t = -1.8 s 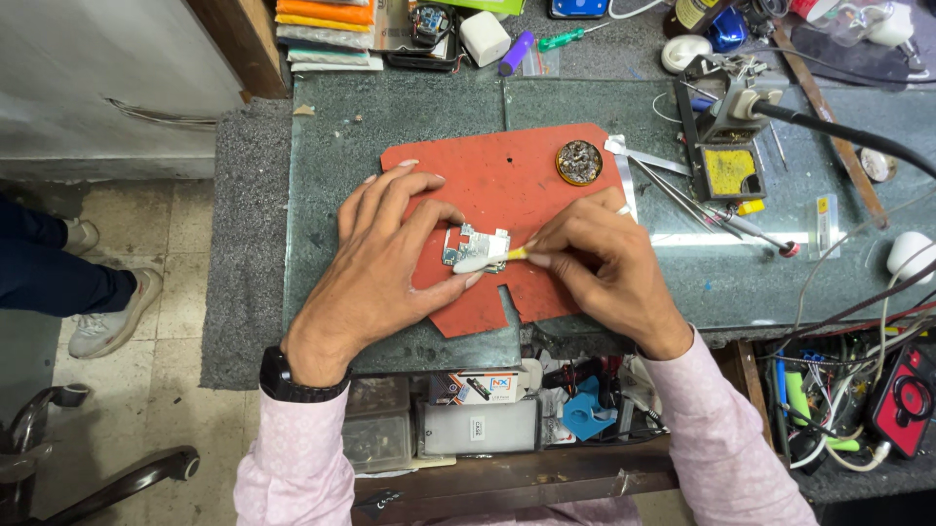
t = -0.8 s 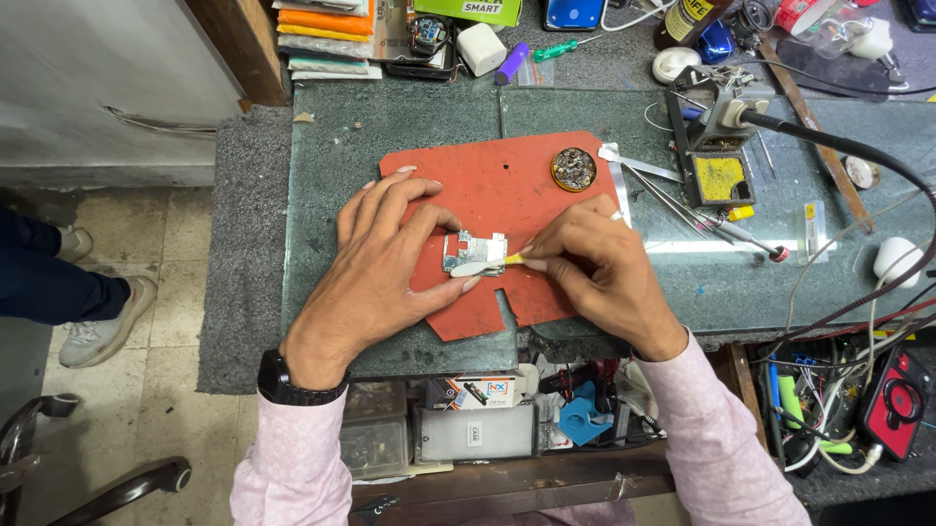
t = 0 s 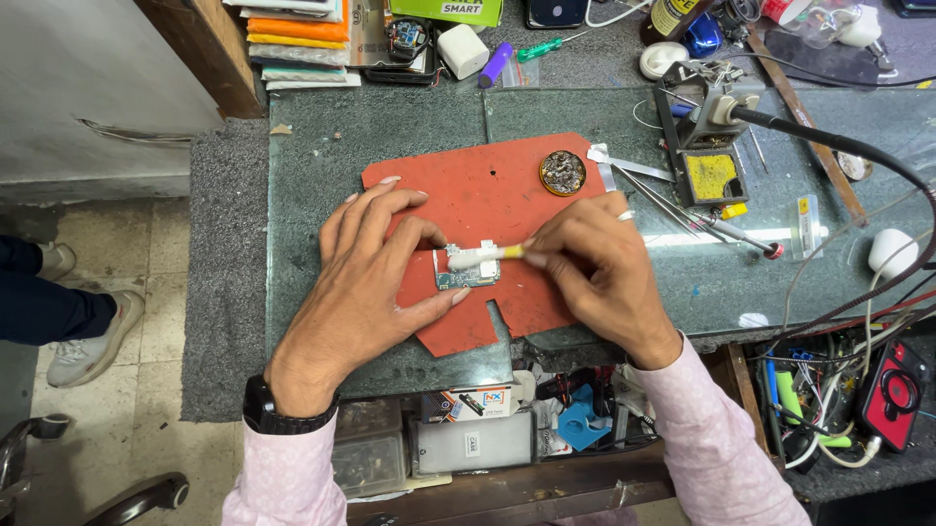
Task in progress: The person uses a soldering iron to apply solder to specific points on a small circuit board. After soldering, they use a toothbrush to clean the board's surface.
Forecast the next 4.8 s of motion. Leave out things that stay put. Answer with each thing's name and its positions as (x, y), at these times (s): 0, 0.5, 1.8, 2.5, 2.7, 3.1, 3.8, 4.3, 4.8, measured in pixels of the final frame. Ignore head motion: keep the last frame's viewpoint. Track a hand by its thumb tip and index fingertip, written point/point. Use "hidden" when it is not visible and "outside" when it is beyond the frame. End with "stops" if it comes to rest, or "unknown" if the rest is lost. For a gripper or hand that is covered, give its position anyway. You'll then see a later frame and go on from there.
white and yellow toothbrush: (516, 251) (513, 264) (523, 249) (523, 252) (538, 261) (528, 264) (529, 265) (510, 262) (537, 259)
left hand: (457, 301)/(437, 248) (459, 299)/(437, 250) (457, 297)/(437, 247) (454, 296)/(436, 246) (444, 278)/(438, 243) (441, 277)/(434, 246) stops
right hand: (533, 260)/(536, 258) (537, 253)/(541, 252) (544, 253)/(546, 251) (551, 259)/(550, 257) stops

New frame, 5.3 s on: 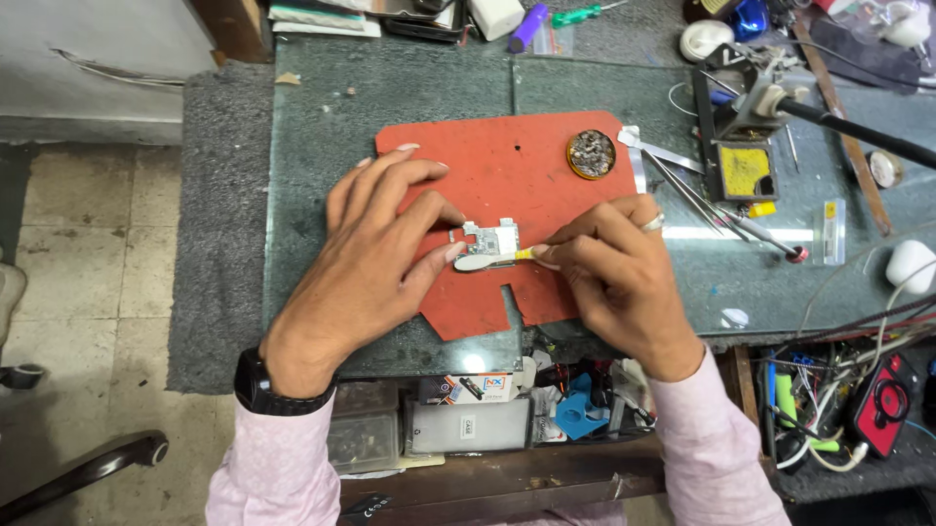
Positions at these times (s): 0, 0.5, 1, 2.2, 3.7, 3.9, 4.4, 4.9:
white and yellow toothbrush: (525, 254) (566, 247) (525, 250) (550, 256) (527, 265) (534, 273) (547, 295) (541, 284)
left hand: (459, 256)/(451, 228) (452, 257)/(446, 227) (454, 253)/(447, 227) (452, 255)/(447, 226) (453, 251)/(453, 221) (454, 253)/(453, 224) (457, 249)/(453, 221) (474, 284)/(458, 231)
right hand: (575, 256)/(563, 257) (585, 250)/(569, 254) (572, 249)/(556, 249) (585, 260)/(569, 261) (573, 277)/(556, 262) (575, 296)/(555, 270) (579, 337)/(571, 291) (555, 331)/(549, 278)

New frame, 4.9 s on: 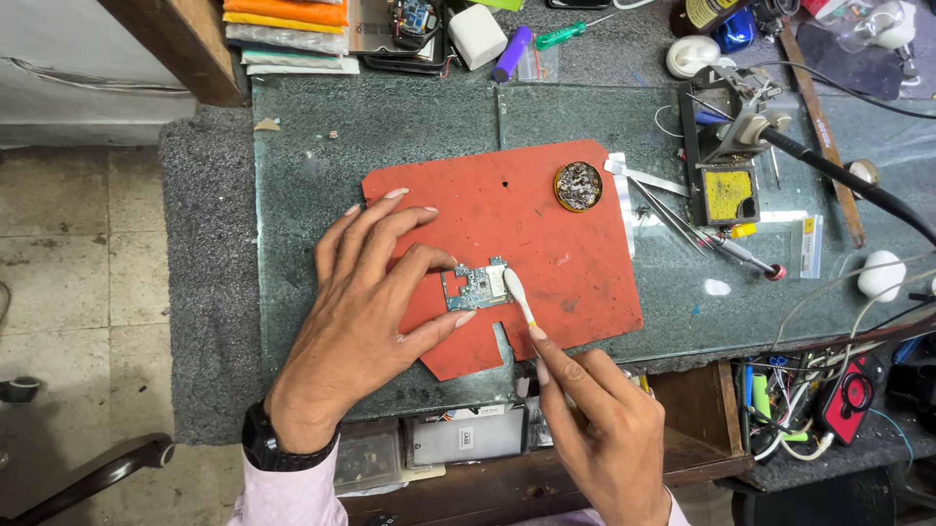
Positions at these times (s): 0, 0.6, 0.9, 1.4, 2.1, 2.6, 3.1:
white and yellow toothbrush: (531, 324) (524, 327) (520, 303) (521, 338) (506, 308) (489, 342) (478, 318)
left hand: (465, 326)/(448, 274) (464, 324)/(447, 276) (464, 323)/(444, 279) (462, 324)/(444, 278) (459, 323)/(442, 277) (456, 325)/(438, 274) (444, 319)/(437, 258)
right hand: (545, 370)/(539, 321) (542, 375)/(529, 315) (541, 362)/(530, 306) (539, 383)/(525, 321) (525, 367)/(510, 309) (508, 386)/(490, 329) (503, 368)/(486, 320)

